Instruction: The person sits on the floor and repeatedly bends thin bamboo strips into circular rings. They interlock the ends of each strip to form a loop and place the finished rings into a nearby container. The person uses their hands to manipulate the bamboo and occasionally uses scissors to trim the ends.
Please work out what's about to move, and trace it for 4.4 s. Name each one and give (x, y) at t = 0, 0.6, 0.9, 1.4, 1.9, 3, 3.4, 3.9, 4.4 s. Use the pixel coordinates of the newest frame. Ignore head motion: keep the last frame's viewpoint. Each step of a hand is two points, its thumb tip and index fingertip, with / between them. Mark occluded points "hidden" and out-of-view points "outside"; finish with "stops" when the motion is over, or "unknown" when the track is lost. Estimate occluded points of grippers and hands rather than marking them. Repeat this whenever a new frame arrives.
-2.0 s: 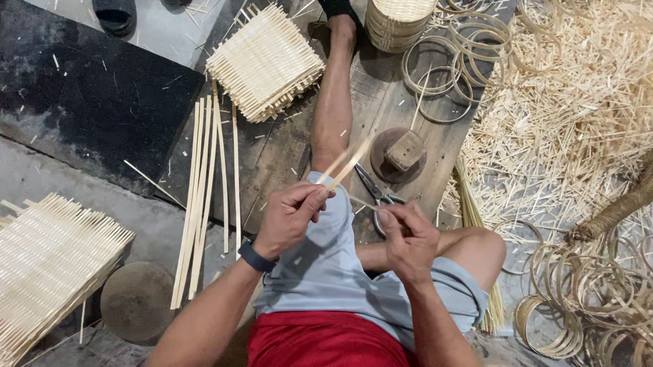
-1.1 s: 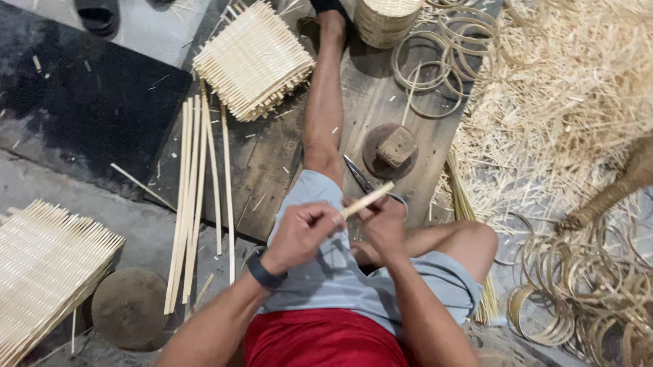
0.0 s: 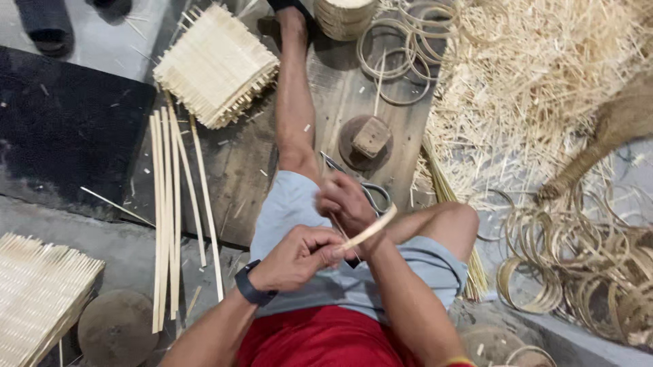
bamboo ring: (362, 230) (322, 188) (374, 228) (334, 192) (271, 158) (332, 176) (375, 218) (326, 182) (310, 186)
thin bamboo binding strip: (340, 226) (315, 239) (316, 226) (316, 209) (268, 175) hidden hidden hidden hidden
left hand: (339, 250)/(348, 254) (322, 221)/(325, 218) (339, 249)/(348, 255) (326, 223)/(330, 217) (249, 171)/(257, 179) (334, 220)/(340, 211) (346, 244)/(352, 247) (328, 223)/(336, 208) (289, 212)/(282, 197)
right hand: (331, 188)/(330, 194) (335, 243)/(331, 236) (341, 205)/(337, 211) (344, 226)/(340, 223) (484, 214)/(486, 209) (354, 216)/(352, 200) (344, 212)/(343, 217) (335, 229)/(335, 221) (276, 200)/(272, 195)

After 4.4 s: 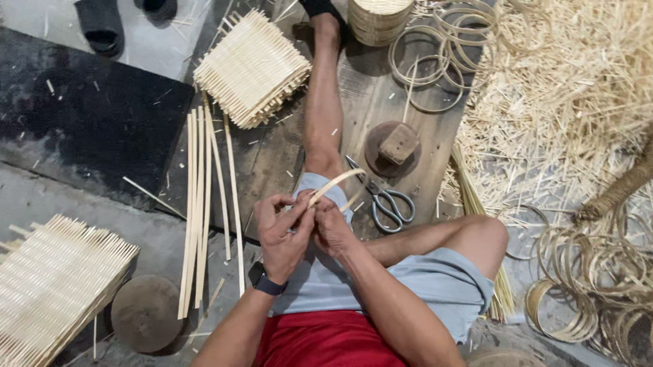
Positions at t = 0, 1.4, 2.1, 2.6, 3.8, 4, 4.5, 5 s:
bamboo ring: (335, 192) (319, 243) (337, 216) (329, 203) (318, 238) (336, 283) (340, 301) (348, 295)
left hand: (311, 216)/(306, 201) (332, 213)/(336, 210) (314, 190)/(307, 190) (297, 218)/(302, 206) (300, 213)/(306, 212) (310, 223)/(320, 227) (320, 208)/(327, 253) (333, 207)/(341, 246)
right hand: (300, 203)/(296, 198) (346, 211)/(348, 209) (374, 197)/(363, 198) (305, 230)/(308, 238) (343, 263)/(354, 236) (336, 258)/(337, 244) (335, 265)/(335, 250) (344, 253)/(348, 243)

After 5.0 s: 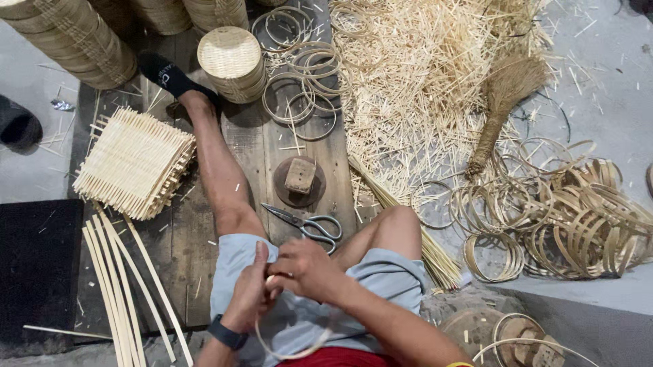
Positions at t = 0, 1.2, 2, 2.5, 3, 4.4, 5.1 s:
flat bamboo strip: (163, 288) (213, 288) (222, 257) (198, 260) (189, 254) (209, 272) (235, 243)
left hand: (253, 245)/(276, 278) (206, 321)/(205, 321) (112, 298)/(127, 289) (207, 249)/(213, 254) (224, 242)/(227, 252) (176, 300)/(187, 298) (207, 268)/(220, 267)
right hand: (276, 283)/(276, 272) (292, 210)/(284, 198) (331, 173)/(334, 161) (258, 240)/(236, 242) (252, 243)/(220, 248) (429, 243)/(433, 242) (496, 239)/(489, 233)

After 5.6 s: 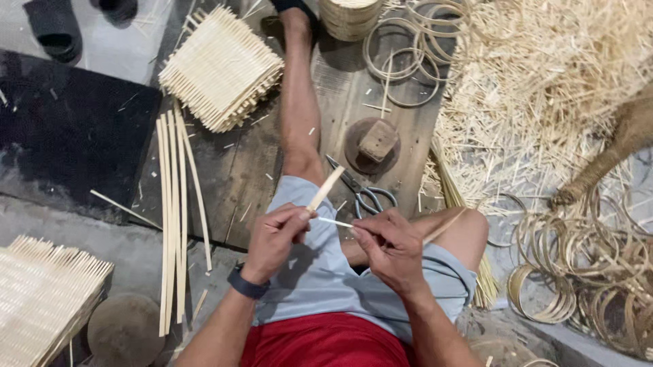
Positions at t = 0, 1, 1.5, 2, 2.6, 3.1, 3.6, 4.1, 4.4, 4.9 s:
flat bamboo strip: (324, 191) (339, 206) (324, 186) (372, 234) (342, 193) (372, 235) (334, 203) (320, 195) (348, 193) (382, 198)
thin bamboo binding strip: (383, 232) (400, 223) (345, 215) (350, 243) (300, 291) (334, 229) (284, 256) (340, 233) (318, 249) (365, 196)
left hand: (303, 213)/(314, 217) (324, 228)/(331, 231) (327, 222)/(331, 226) (354, 257)/(359, 266) (328, 221)/(335, 218) (338, 257)/(343, 257) (309, 229)/(316, 235) (325, 237)/(328, 232) (330, 208)/(333, 195) (351, 220)/(349, 206)
right hand: (360, 230)/(361, 223) (326, 204)/(331, 207) (333, 217)/(333, 214) (339, 218)/(343, 229) (345, 263)/(331, 255) (340, 219)/(328, 224) (343, 255)/(344, 249) (338, 238)/(338, 226) (348, 226)/(342, 224) (350, 197)/(339, 198)

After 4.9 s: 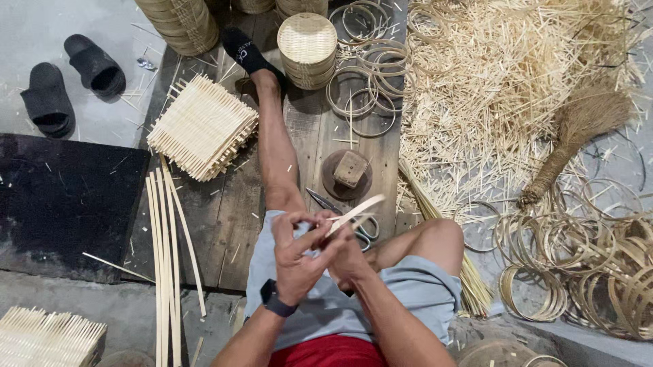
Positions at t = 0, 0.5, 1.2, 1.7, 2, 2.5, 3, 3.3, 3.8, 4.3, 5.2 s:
flat bamboo strip: (353, 215) (299, 255) (322, 269) (326, 271) (303, 206) (301, 215) (277, 194) (283, 187) (323, 264) (344, 302) (328, 238)
thin bamboo binding strip: (339, 217) (322, 241) (340, 241) (271, 231) (289, 257) (309, 303) (315, 231) (321, 232) (331, 234) (312, 269) (373, 185)
left hand: (327, 238)/(323, 226) (313, 239)/(316, 242) (312, 229)/(323, 238) (320, 231)/(315, 240) (283, 216)/(275, 212) (276, 227)/(277, 219) (293, 236)/(295, 232) (287, 233)/(291, 226) (315, 237)/(320, 234) (320, 215)/(321, 257) (295, 197)/(294, 216)
right hand: (325, 220)/(316, 222) (326, 246)/(327, 242) (332, 235)/(331, 230) (333, 245)/(333, 236) (342, 220)/(333, 219) (293, 280)/(313, 288) (333, 262)/(341, 268) (392, 293)/(397, 292) (341, 240)/(341, 226) (328, 256)/(333, 250) (361, 204)/(346, 215)

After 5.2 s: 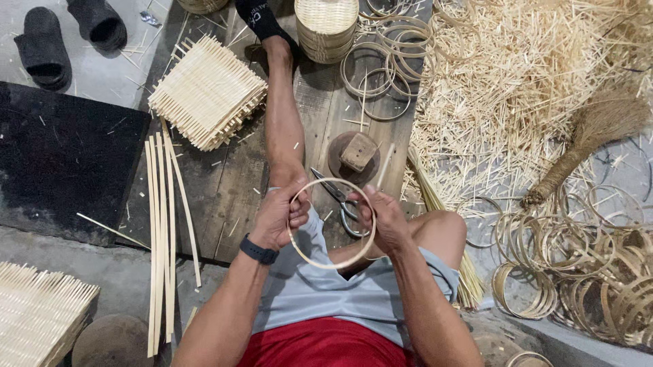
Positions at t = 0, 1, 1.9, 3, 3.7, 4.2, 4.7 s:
flat bamboo strip: (187, 204) (188, 193) (334, 214) (261, 215) (316, 227) (342, 129) (263, 48)
thin bamboo binding strip: (383, 173) (374, 205) (405, 189) (310, 208) (404, 151) (396, 125) (383, 153)
left hand: (300, 178)/(298, 197) (199, 233)/(192, 226) (225, 286)/(226, 275) (268, 193)/(273, 205) (243, 231)/(272, 207) (317, 142)/(323, 144) (255, 105)/(265, 103)
right hand: (368, 192)/(351, 201) (358, 193)/(351, 189) (410, 162)/(426, 144) (304, 212)/(276, 201) (402, 124)/(401, 122) (370, 117)/(368, 113) (428, 119)/(419, 124)

